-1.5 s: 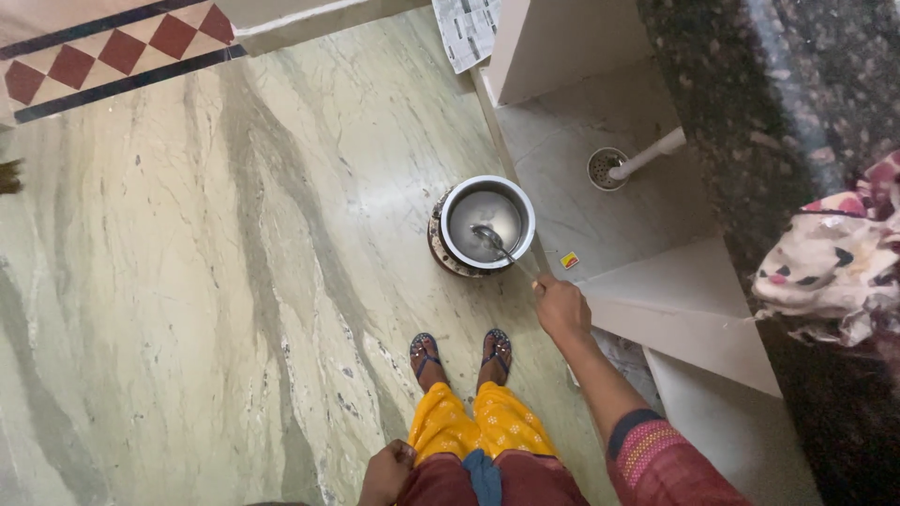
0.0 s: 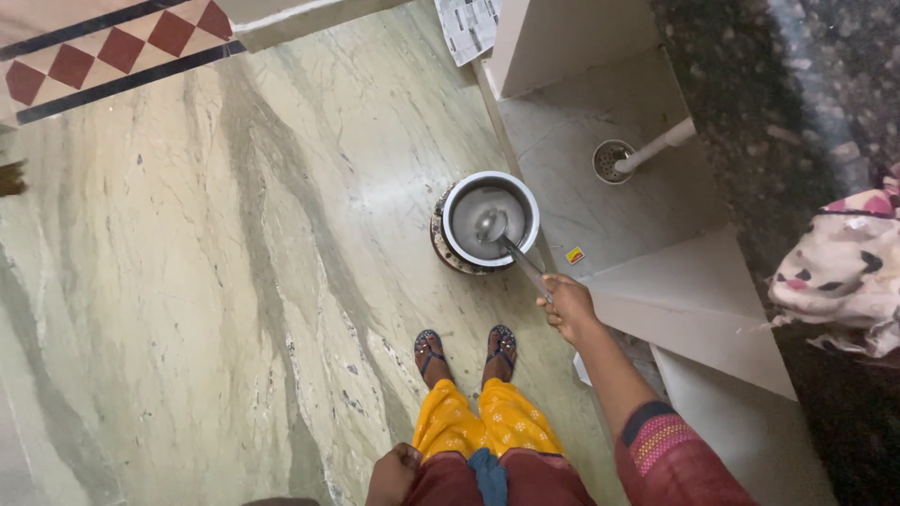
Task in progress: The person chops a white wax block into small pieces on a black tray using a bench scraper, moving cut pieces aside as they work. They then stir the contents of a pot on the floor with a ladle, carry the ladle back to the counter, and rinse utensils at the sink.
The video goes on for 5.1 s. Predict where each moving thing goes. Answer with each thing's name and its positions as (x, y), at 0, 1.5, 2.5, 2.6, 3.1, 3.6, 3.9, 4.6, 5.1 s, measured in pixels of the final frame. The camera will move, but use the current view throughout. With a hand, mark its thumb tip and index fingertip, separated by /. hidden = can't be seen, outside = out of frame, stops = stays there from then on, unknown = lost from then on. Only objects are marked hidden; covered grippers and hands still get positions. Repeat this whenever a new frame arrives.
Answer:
long steel ladle: (516, 254) (500, 246) (502, 249) (502, 250) (498, 252) (499, 253) (501, 254) (505, 257) (513, 253)
left hand: (418, 452)/(413, 455) (411, 454)/(408, 455) (409, 451)/(406, 453) (408, 451)/(405, 453) (405, 450)/(402, 453) stops
right hand: (548, 281)/(543, 276) (532, 275)/(530, 273) (529, 280)/(528, 277) (529, 281)/(528, 277) (529, 285)/(529, 281) (533, 286)/(529, 282) (537, 286)/(529, 284) (539, 288)/(535, 295) (544, 290)/(529, 291)

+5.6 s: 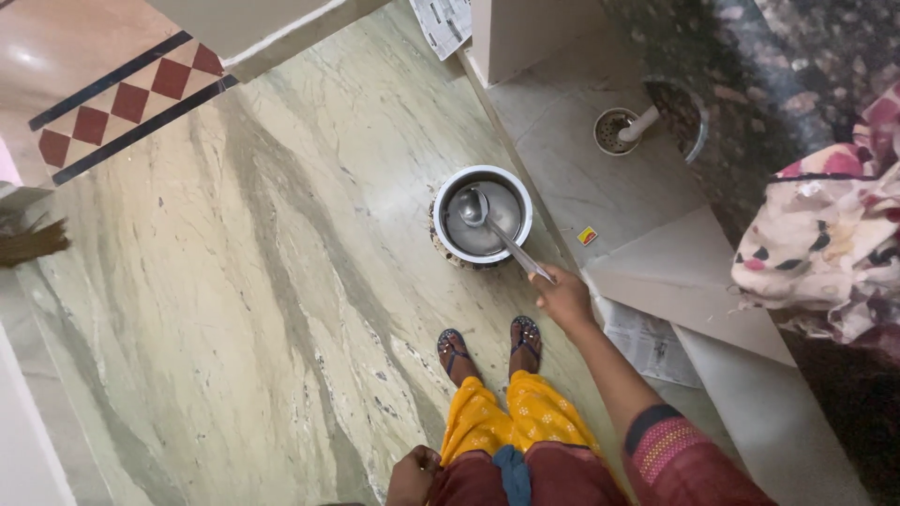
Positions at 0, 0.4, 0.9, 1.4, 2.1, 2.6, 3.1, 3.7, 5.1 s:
long steel ladle: (506, 242) (510, 239) (512, 239) (509, 227) (511, 225) (492, 240) (488, 248) (487, 244) (496, 244)
left hand: (436, 455)/(433, 457) (435, 457)/(433, 459) (438, 454)/(434, 455) (437, 460)/(435, 459) (436, 461)/(432, 460) (439, 461)/(435, 461) (440, 460)/(438, 459) (427, 392)/(425, 394) (420, 276)/(415, 266)
right hand: (530, 277)/(534, 268) (535, 277)/(537, 261) (537, 280)/(542, 265) (533, 262)/(538, 252) (533, 259)/(539, 250) (518, 271)/(522, 263) (514, 276)/(518, 267) (521, 278)/(522, 269) (529, 276)/(532, 265)

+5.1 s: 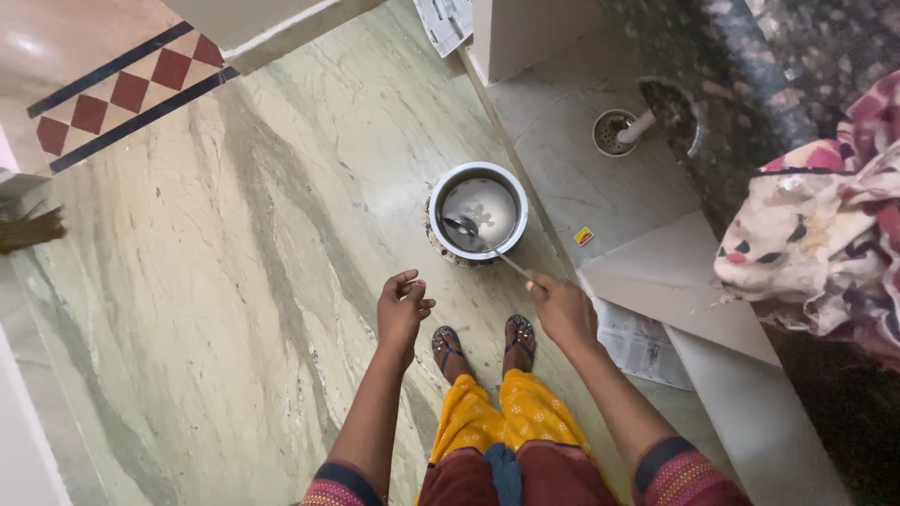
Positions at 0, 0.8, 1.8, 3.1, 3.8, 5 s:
long steel ladle: (496, 253) (466, 267) hidden hidden outside outside
left hand: (421, 283)/(416, 273) (489, 298)/(495, 305) unknown
right hand: (529, 286)/(532, 275) (495, 307)/(492, 316) outside unknown

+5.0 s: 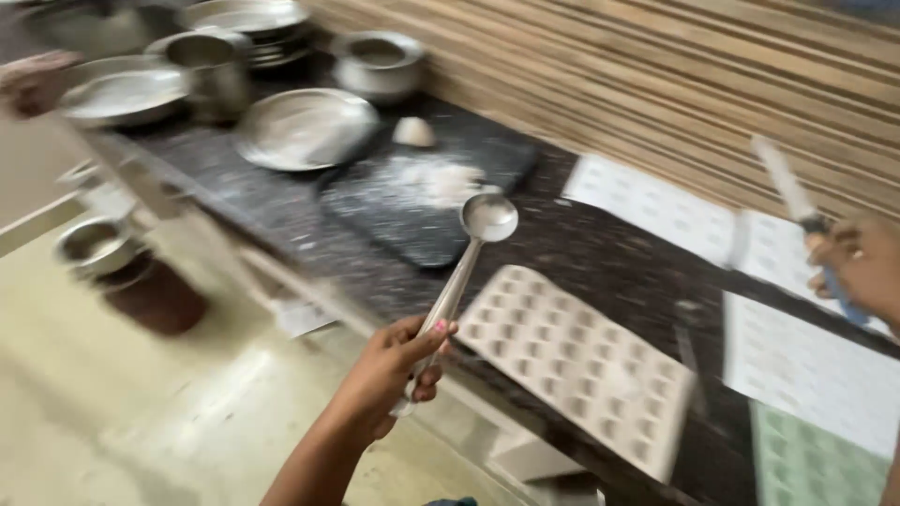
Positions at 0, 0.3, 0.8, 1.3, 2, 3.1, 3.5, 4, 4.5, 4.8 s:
long steel ladle: (453, 291) (218, 238) outside outside (2, 243) (7, 237) stops
blue-handled knife: (810, 222) (437, 122) (42, 170) (68, 211) (64, 217) (64, 217) (71, 225) stops
left hand: (441, 325)/(453, 332) (218, 275)/(235, 287) outside outside (7, 260)/(20, 264) (12, 249)/(25, 254) stops
right hand: (809, 246)/(816, 251) (446, 152)/(461, 144) (45, 195)/(61, 180) (77, 221)/(87, 214) (77, 227)/(80, 215) (74, 229)/(79, 216) (78, 231)/(87, 231) (79, 229)/(84, 233) stops

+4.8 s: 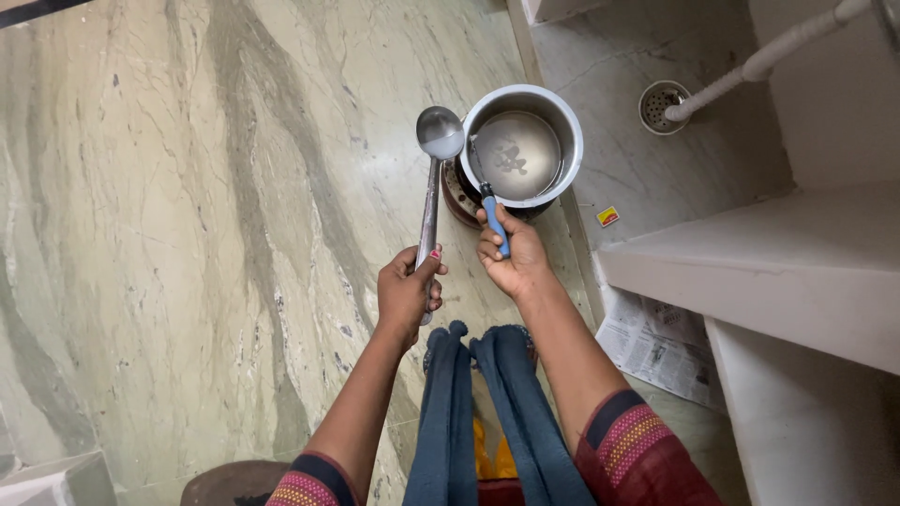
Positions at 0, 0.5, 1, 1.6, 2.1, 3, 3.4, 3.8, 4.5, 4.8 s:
long steel ladle: (430, 207) (428, 199) (423, 185) (417, 179) (418, 177) (438, 168) (453, 189) (489, 243) (492, 317) (579, 347)
blue-handled knife: (485, 190) (484, 193) (480, 189) (472, 183) (471, 180) (488, 176) (512, 205) (581, 239) outside outside
left hand: (437, 250)/(441, 258) (435, 243)/(440, 252) (427, 229)/(431, 235) (422, 224)/(424, 231) (417, 227)/(419, 229) (431, 224)/(429, 224) (443, 258)/(444, 257) (471, 330)/(478, 314) (478, 397)/(486, 371) (554, 424)/(554, 396)
right hand: (501, 204)/(490, 209) (497, 214)/(491, 211) (491, 211)/(487, 205) (480, 204)/(478, 196) (480, 204)/(478, 193) (497, 201)/(493, 189) (523, 234)/(518, 213) (591, 285)/(582, 253) outside outside

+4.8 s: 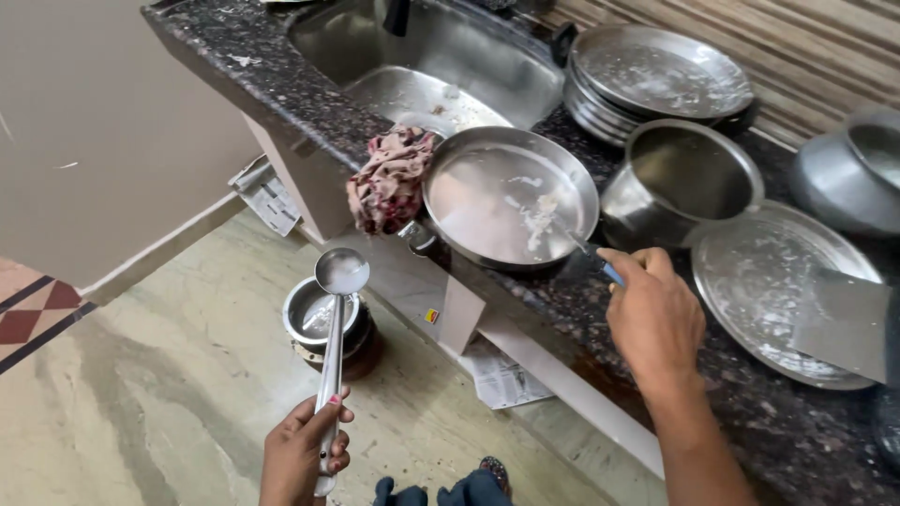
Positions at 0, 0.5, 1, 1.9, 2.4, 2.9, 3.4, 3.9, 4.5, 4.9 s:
long steel ladle: (333, 351) (350, 348) (344, 350) (342, 350) (337, 354) (330, 351) (328, 346) (295, 338) (262, 367) (306, 378)
blue-handled knife: (588, 250) (591, 246) (606, 233) (595, 254) (600, 223) (630, 245) (652, 229) (638, 201) (405, 308) (400, 319)
left hand: (335, 401)/(346, 392) (355, 397)/(365, 387) (354, 397)/(363, 387) (351, 394)/(359, 383) (347, 397)/(357, 388) (341, 393)/(350, 385) (339, 391)/(350, 383) (306, 395)/(321, 381) (281, 409)/(290, 410) (320, 406)/(330, 406)
right hand: (618, 285)/(605, 251) (614, 264)/(613, 243) (634, 251)/(633, 238) (628, 284)/(604, 260) (626, 239)/(622, 226) (658, 258)/(657, 249) (679, 256)/(680, 235) (662, 255)/(670, 223) (421, 326)/(422, 318) (415, 336)/(418, 329)

